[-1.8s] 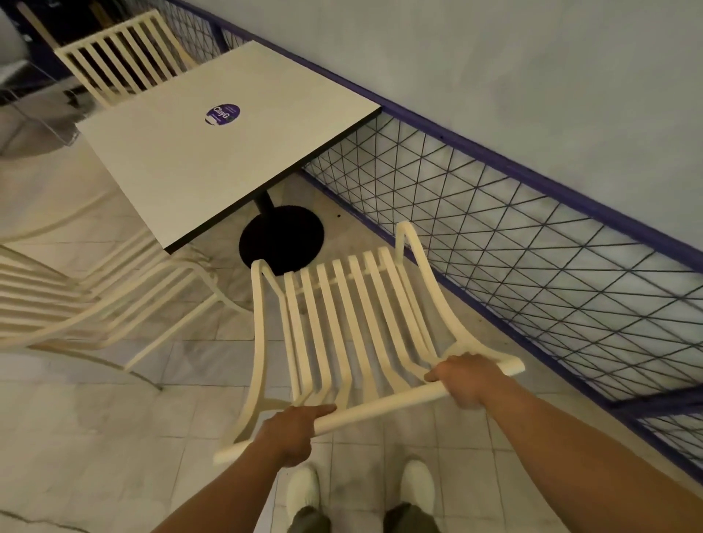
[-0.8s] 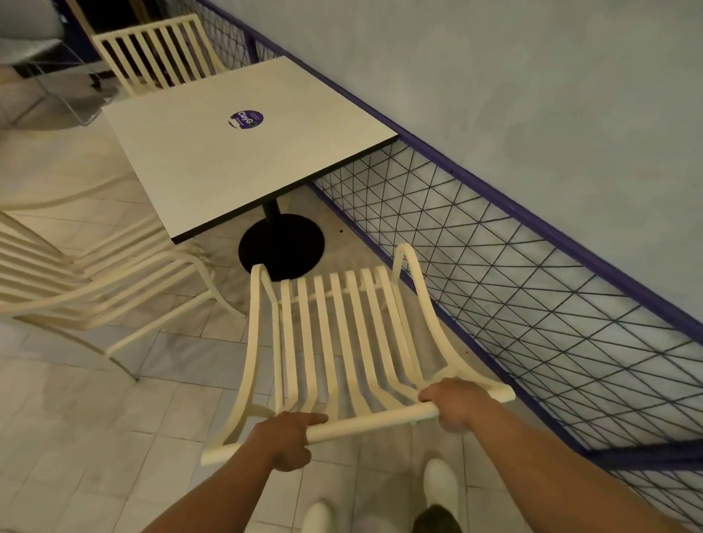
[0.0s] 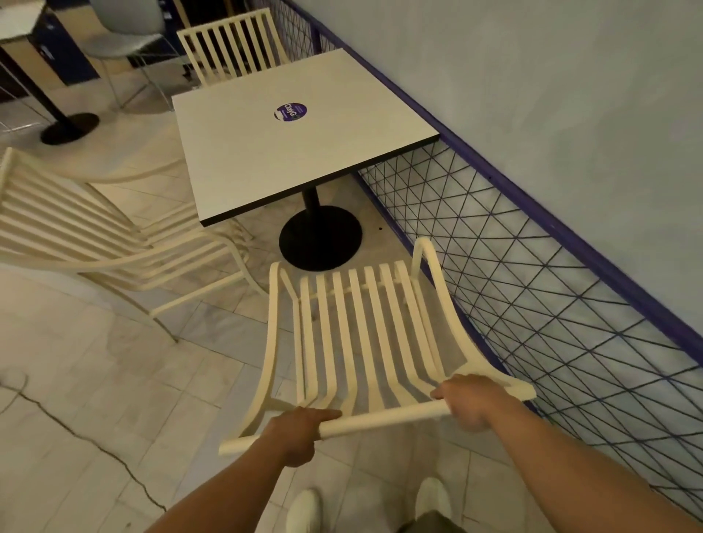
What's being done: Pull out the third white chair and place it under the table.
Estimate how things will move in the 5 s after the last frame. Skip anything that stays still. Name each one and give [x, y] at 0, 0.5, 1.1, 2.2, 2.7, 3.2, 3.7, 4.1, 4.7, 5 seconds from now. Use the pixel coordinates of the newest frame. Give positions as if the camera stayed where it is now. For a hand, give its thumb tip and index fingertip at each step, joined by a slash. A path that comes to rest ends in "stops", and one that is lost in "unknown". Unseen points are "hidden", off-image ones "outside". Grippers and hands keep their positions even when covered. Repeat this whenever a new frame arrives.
white slatted armchair: [365, 349] [378, 341] [374, 342] [397, 311] [393, 306] [385, 290] [385, 287] [386, 282] [385, 277] [384, 275]
left hand: [312, 438]/[342, 406] [345, 425]/[368, 394] [343, 435]/[372, 398] [406, 374]/[420, 339] [405, 368]/[417, 333] [391, 339]/[404, 307] [387, 335]/[404, 305] [398, 326]/[407, 299] [392, 315]/[407, 290] [387, 314]/[400, 287]
right hand: [461, 414]/[433, 397] [487, 387]/[456, 376] [495, 386]/[454, 366] [532, 307]/[489, 303] [526, 301]/[484, 294] [505, 276]/[469, 274] [502, 274]/[469, 270] [505, 268]/[472, 266] [500, 261]/[469, 260] [497, 260]/[465, 259]

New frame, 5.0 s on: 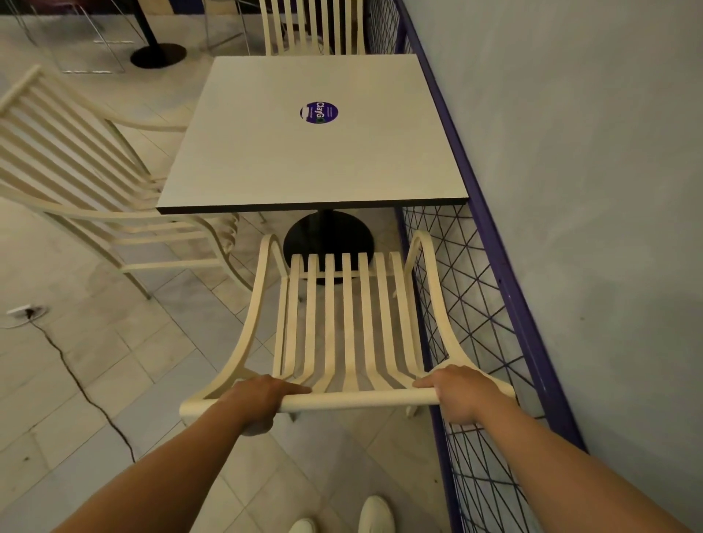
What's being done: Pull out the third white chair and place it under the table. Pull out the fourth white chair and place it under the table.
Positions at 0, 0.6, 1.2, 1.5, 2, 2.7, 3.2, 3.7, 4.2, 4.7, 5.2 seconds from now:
white slatted armchair: [347, 330] [350, 340] [351, 332] [352, 323] [359, 313] [361, 321] [30, 94] stops
left hand: [277, 412]/[312, 383] [279, 420]/[313, 391] [281, 414]/[316, 384] [285, 401]/[317, 370] [293, 380]/[322, 354] [314, 397]/[324, 356] [279, 377]/[271, 337] [103, 319]/[110, 292] outside outside outside
right hand: [444, 405]/[410, 380] [449, 418]/[414, 389] [450, 404]/[415, 379] [451, 391]/[415, 368] [458, 370]/[420, 351] [447, 388]/[425, 357] [324, 357]/[334, 329] [135, 292]/[165, 273] [7, 233]/[42, 222] outside outside

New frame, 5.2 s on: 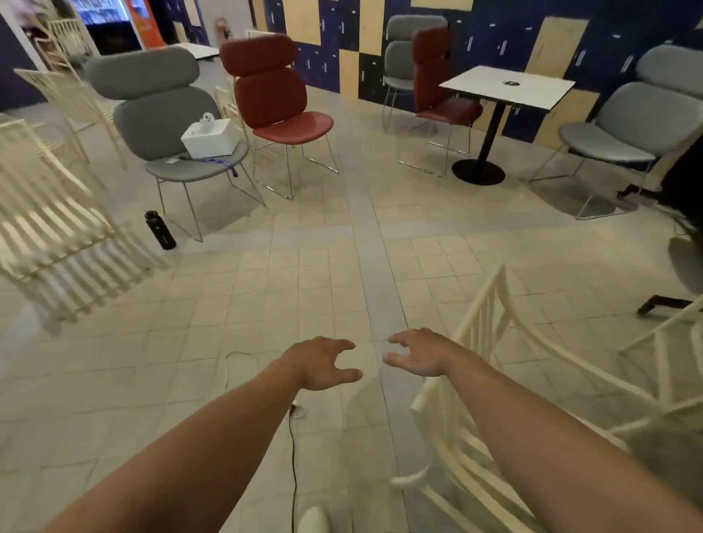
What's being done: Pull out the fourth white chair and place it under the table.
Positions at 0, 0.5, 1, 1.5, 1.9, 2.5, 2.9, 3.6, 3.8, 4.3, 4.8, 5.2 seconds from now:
white slatted armchair: [527, 423] [527, 423] [527, 423] [527, 423] [511, 405] [517, 403] [516, 403] [514, 412] [515, 415] [539, 430] [554, 434] [576, 435]
left hand: [362, 372]/[352, 342] [374, 261]/[373, 249] [458, 238]/[468, 235] [479, 287]/[506, 303] [460, 301]/[484, 320] [461, 290]/[490, 309] [463, 292]/[489, 309] [479, 297]/[489, 317] [488, 297]/[494, 323] [510, 307]/[519, 337] [523, 313]/[532, 340] [546, 315]/[555, 344]
right hand: [382, 356]/[389, 337] [383, 257]/[395, 255] [466, 239]/[482, 249] [484, 303]/[504, 332] [448, 327]/[466, 354] [447, 341]/[461, 355] [445, 342]/[461, 355] [440, 363]/[463, 365] [444, 364]/[466, 364] [472, 381]/[496, 378] [487, 386]/[512, 382] [511, 390]/[536, 386]

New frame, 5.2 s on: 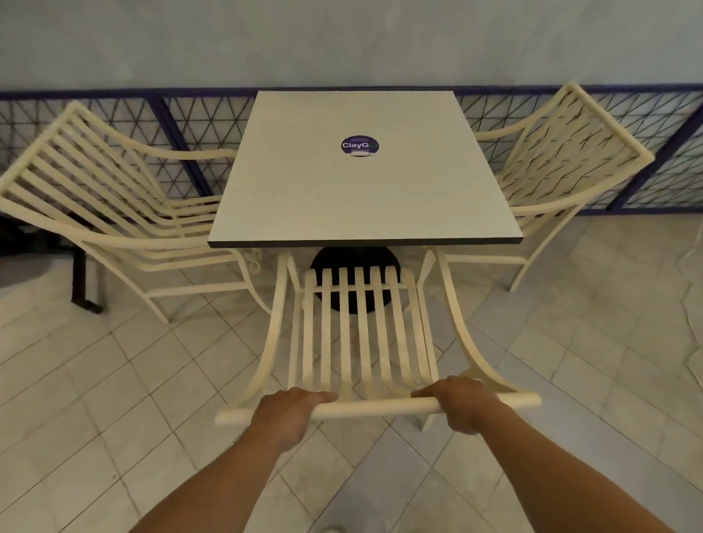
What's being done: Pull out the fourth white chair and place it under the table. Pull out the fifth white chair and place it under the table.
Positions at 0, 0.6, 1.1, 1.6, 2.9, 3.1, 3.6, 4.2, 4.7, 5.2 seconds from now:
white slatted armchair: [360, 341] [368, 337] [366, 329] [365, 329] [370, 324] [371, 321] [370, 324] [372, 335] [359, 294] [359, 294]
left hand: [296, 412]/[337, 386] [289, 414]/[336, 384] [292, 405]/[328, 378] [292, 403]/[333, 378] [297, 391]/[340, 371] [301, 387]/[342, 365] [294, 393]/[342, 370] [350, 425]/[351, 374] [355, 502]/[332, 438] outside
right hand: [446, 413]/[410, 388] [461, 413]/[419, 385] [459, 403]/[421, 378] [455, 405]/[425, 378] [458, 393]/[430, 374] [459, 389]/[429, 368] [466, 395]/[430, 373] [431, 411]/[423, 372] [382, 482]/[375, 427] outside

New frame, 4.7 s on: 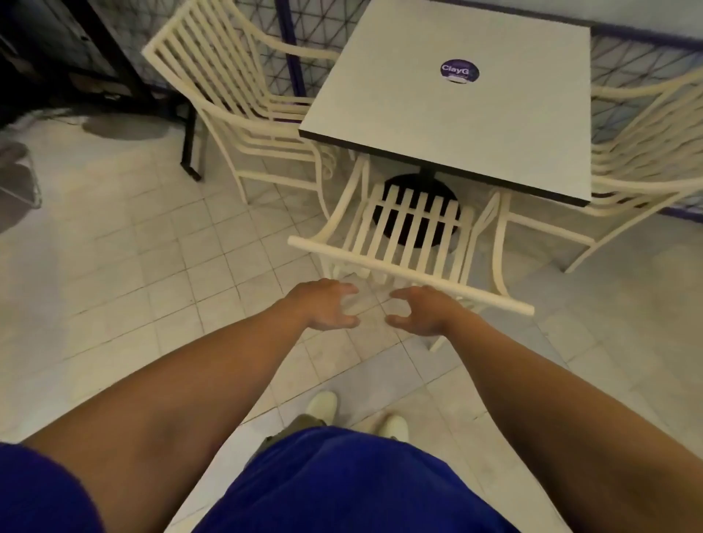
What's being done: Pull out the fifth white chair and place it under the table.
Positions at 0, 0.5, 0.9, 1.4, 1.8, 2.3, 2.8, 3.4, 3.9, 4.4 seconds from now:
white slatted armchair: [253, 110] [253, 110] [253, 110] [253, 110] [253, 110] [253, 110] [253, 110] [253, 110] [253, 110] [264, 94]
left hand: [362, 320]/[358, 285] [226, 360]/[213, 333] [74, 345]/[71, 326] [21, 267]/[22, 257] outside outside/[0, 93] [38, 49]/[60, 48] [100, 6]/[125, 9] outside/[155, 5] outside
right hand: [384, 317]/[391, 291] [240, 342]/[251, 312] [89, 329]/[111, 299] [30, 251]/[59, 234] [9, 165]/[40, 156] [9, 98]/[47, 97] [55, 52]/[90, 60] [103, 14]/[134, 28] [123, 1]/[152, 18] outside/[172, 5]

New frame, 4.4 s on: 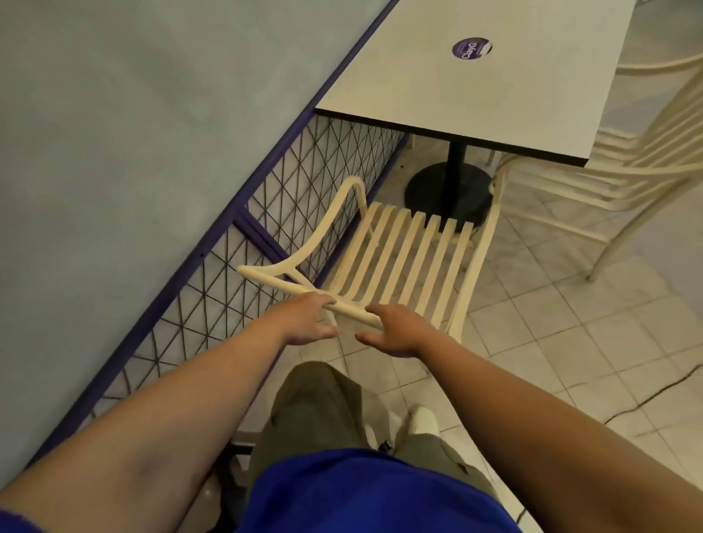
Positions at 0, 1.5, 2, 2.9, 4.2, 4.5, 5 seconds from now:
white slatted armchair: [395, 269] [392, 280] [389, 260] [385, 260] [388, 235] [391, 230] [390, 228]
left hand: [339, 330]/[335, 298] [286, 291]/[330, 285] [284, 260]/[322, 258] [277, 254]/[319, 250] [285, 226]/[322, 224] [288, 218]/[323, 216] [287, 215]/[322, 212]
right hand: [354, 334]/[366, 308] [378, 329]/[362, 298] [368, 297]/[355, 273] [369, 290]/[351, 262] [369, 255]/[352, 233] [369, 248]/[354, 226] [370, 248]/[355, 225]

